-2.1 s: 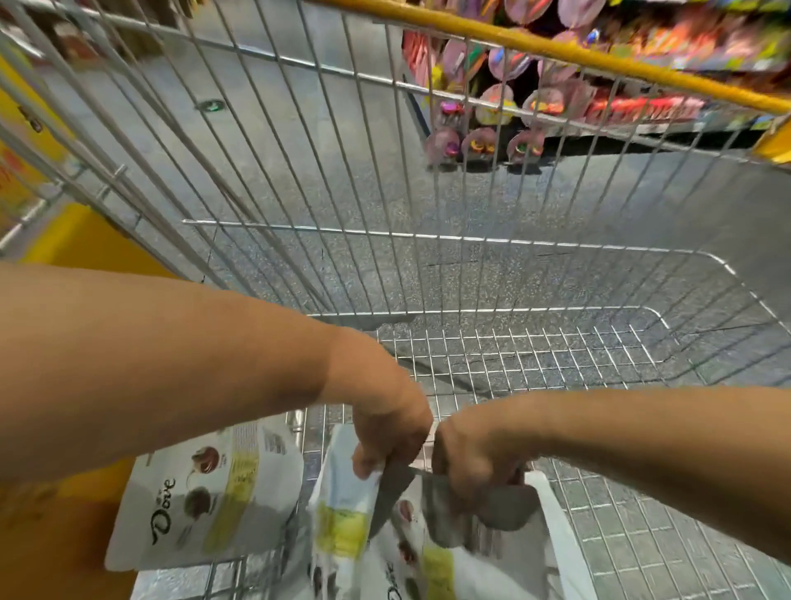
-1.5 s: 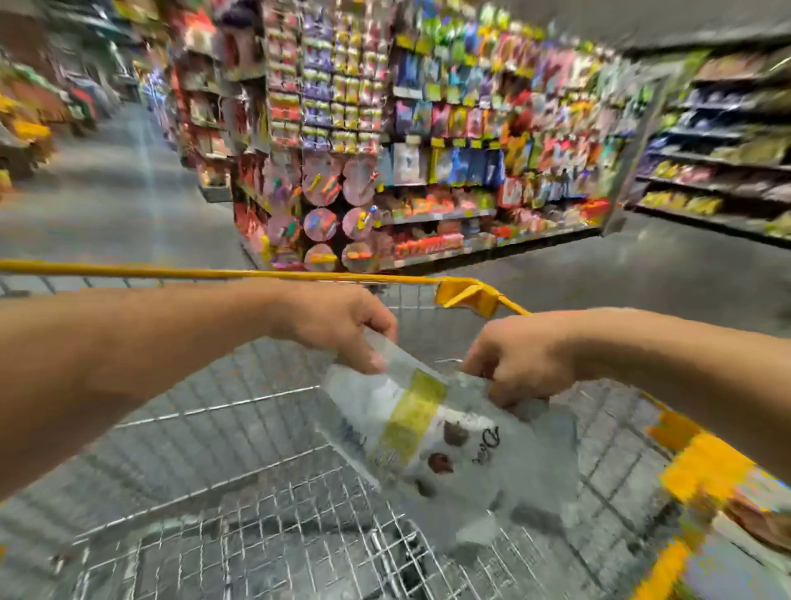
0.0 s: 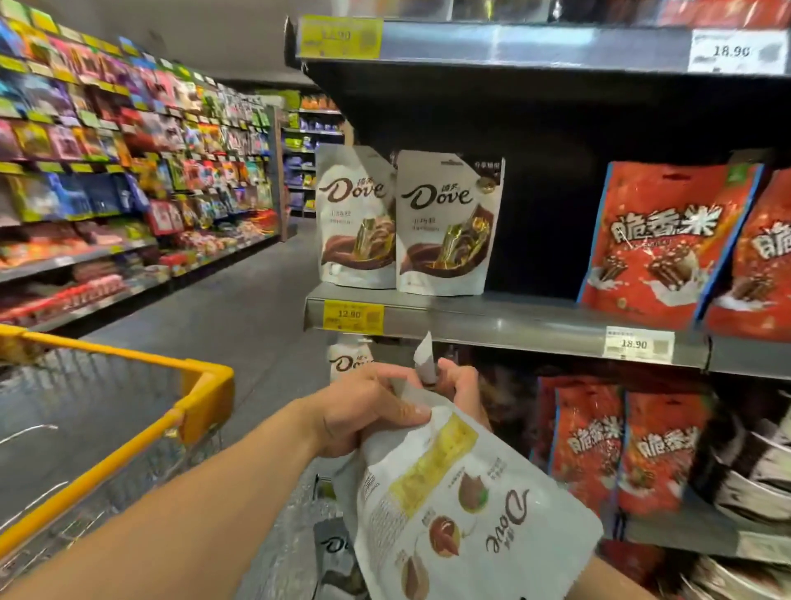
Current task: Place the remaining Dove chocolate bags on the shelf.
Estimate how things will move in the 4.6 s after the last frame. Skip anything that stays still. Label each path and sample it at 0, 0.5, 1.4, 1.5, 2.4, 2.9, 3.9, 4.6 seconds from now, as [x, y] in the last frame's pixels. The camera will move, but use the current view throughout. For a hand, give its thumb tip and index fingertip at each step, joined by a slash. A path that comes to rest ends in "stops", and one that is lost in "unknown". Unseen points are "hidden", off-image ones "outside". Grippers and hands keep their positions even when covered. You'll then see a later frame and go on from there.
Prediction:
white Dove chocolate bag: [463, 513] [393, 528] [340, 399] [344, 399] [341, 408] [325, 405] [346, 404] [349, 396]
white Dove chocolate bag: hidden [366, 419] [433, 408] [440, 409] [423, 402] [422, 405] [434, 401] [434, 401]
left hand: [427, 421]/[418, 407] [365, 476]/[379, 457] [308, 427]/[308, 412] [316, 428]/[313, 414] [313, 438]/[310, 428] [302, 438]/[297, 428] [313, 449]/[298, 421] [315, 412]/[320, 408]

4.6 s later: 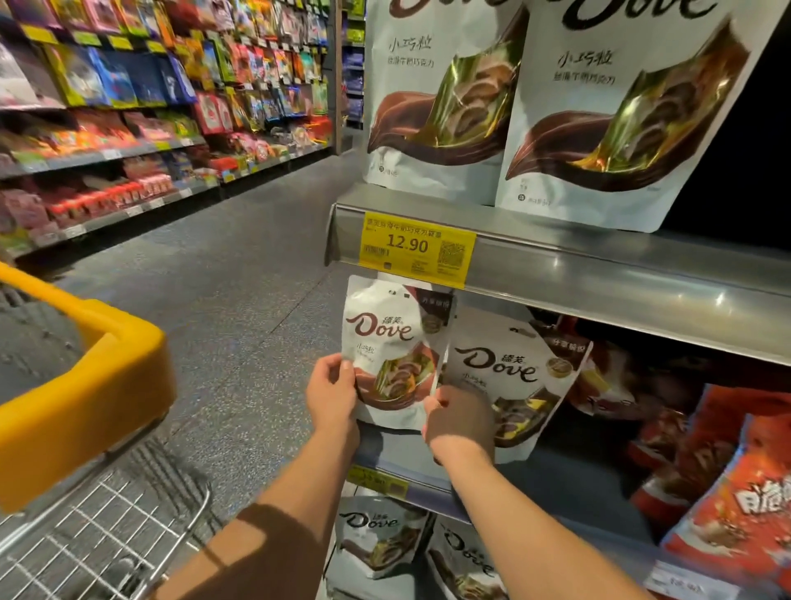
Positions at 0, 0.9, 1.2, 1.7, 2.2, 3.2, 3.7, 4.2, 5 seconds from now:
white Dove chocolate bag: [393, 353] [405, 362] [401, 352] outside stops
left hand: [347, 366]/[353, 362] [362, 394]/[337, 365] [377, 390]/[365, 391] [289, 407]/[295, 389] unknown
right hand: [441, 405]/[428, 406] [421, 426]/[425, 436] [384, 382]/[388, 391] [328, 322]/[308, 359] unknown

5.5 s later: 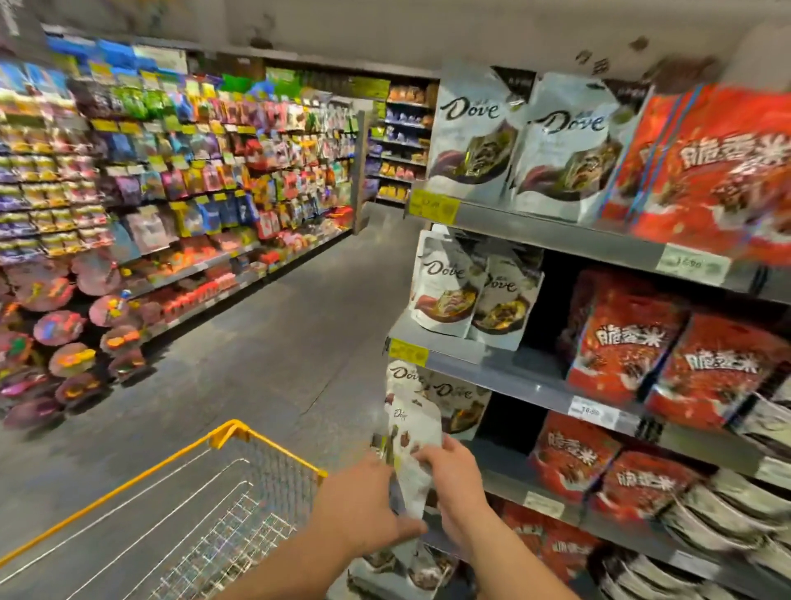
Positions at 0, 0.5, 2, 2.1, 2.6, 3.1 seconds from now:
white Dove chocolate bag: [383, 452] [435, 452] [437, 301] [439, 301] [443, 288] [439, 296]
white Dove chocolate bag: [415, 448] hidden [516, 317] [513, 316] stops
left hand: [429, 525]/[392, 490] [418, 466]/[416, 472] [424, 275]/[426, 262] [429, 270]/[429, 256] [431, 256]/[435, 251] [432, 268]/[443, 259]
right hand: [415, 458]/[412, 454] [457, 450]/[469, 449] [545, 325]/[547, 317] [540, 325]/[541, 317] [539, 320]/[540, 315] [537, 324]/[534, 318]

